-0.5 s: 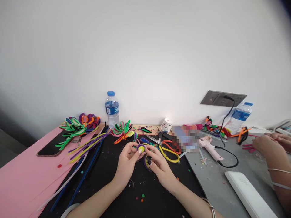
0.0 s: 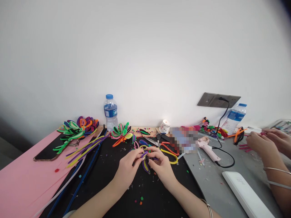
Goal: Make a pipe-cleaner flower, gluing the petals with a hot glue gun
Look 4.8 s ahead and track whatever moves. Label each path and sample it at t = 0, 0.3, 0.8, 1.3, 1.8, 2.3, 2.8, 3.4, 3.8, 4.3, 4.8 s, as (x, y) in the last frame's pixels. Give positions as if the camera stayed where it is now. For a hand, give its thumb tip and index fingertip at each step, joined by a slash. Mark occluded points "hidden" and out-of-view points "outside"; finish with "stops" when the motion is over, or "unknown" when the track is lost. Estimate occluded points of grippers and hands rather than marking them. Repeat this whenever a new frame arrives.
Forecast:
yellow and purple pipe-cleaner flower center: (144, 154) (146, 156) (148, 157) (147, 162) (148, 163) (149, 162) (153, 156) (157, 155) (157, 155) stops
left hand: (140, 158)/(144, 152) (142, 161)/(146, 155) (146, 163)/(149, 156) (147, 166)/(150, 156) (147, 167)/(150, 157) (147, 167)/(149, 153) (136, 146)/(139, 143) (138, 145)/(136, 141) (137, 148)/(135, 142) (140, 157)/(142, 151) (137, 153)/(140, 150)
right hand: (149, 160)/(148, 158) (147, 162)/(149, 160) (148, 160)/(149, 160) (151, 161)/(148, 163) (152, 163)/(149, 166) (153, 162)/(147, 161) (157, 157)/(149, 153) (161, 155)/(153, 152) (160, 155)/(152, 152) (159, 155)/(150, 152) (157, 154)/(150, 154)

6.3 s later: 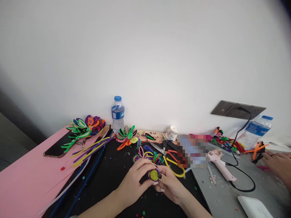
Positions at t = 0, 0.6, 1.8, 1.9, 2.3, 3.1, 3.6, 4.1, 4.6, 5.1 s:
left hand: (153, 179)/(158, 170) (153, 179)/(156, 168) (152, 181)/(155, 167) (151, 181)/(154, 166) (152, 181)/(155, 166) (151, 180)/(156, 163) (151, 180)/(157, 164) (150, 179)/(156, 163) stops
right hand: (157, 174)/(153, 177) (157, 175)/(152, 177) (155, 179)/(150, 175) (155, 178)/(151, 175) (155, 178)/(151, 176) (154, 178)/(150, 174) stops

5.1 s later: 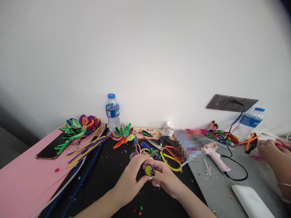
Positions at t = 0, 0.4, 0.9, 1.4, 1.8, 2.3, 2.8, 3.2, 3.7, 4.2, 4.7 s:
left hand: (147, 175)/(150, 158) (147, 174)/(148, 156) (147, 175)/(148, 157) (147, 176)/(149, 159) (148, 175)/(150, 159) (148, 174)/(150, 159) (150, 177)/(155, 167) (150, 177)/(155, 165) (151, 177)/(157, 168) (150, 178)/(157, 170) (150, 177)/(154, 165)

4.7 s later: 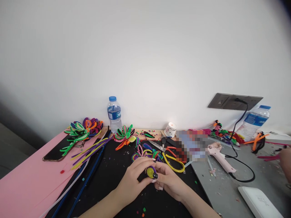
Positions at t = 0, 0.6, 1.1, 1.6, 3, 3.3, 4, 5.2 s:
yellow and purple pipe-cleaner flower center: (151, 173) (151, 170) (151, 168) (150, 171) (135, 152) (138, 152) (139, 155) (144, 161)
pink hot glue gun: (219, 156) (219, 156) (219, 156) (219, 156) (215, 151) (215, 151) hidden (168, 160)
left hand: (152, 177)/(156, 165) (152, 176)/(154, 167) (152, 174)/(153, 165) (152, 177)/(152, 167) (137, 155)/(135, 148) (139, 157)/(138, 150) (139, 155)/(139, 151) (142, 160)/(142, 156)
right hand: (154, 175)/(150, 171) (156, 175)/(150, 173) (155, 167)/(154, 172) (154, 171)/(152, 180) (209, 152)/(219, 149) (215, 158)/(223, 152) unknown

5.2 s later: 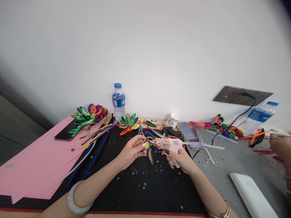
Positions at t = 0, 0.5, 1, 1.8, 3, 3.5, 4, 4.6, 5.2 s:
right hand: (167, 150)/(163, 148) (168, 151)/(165, 152) (166, 153)/(165, 154) (167, 153)/(165, 157) (166, 152)/(165, 153) stops

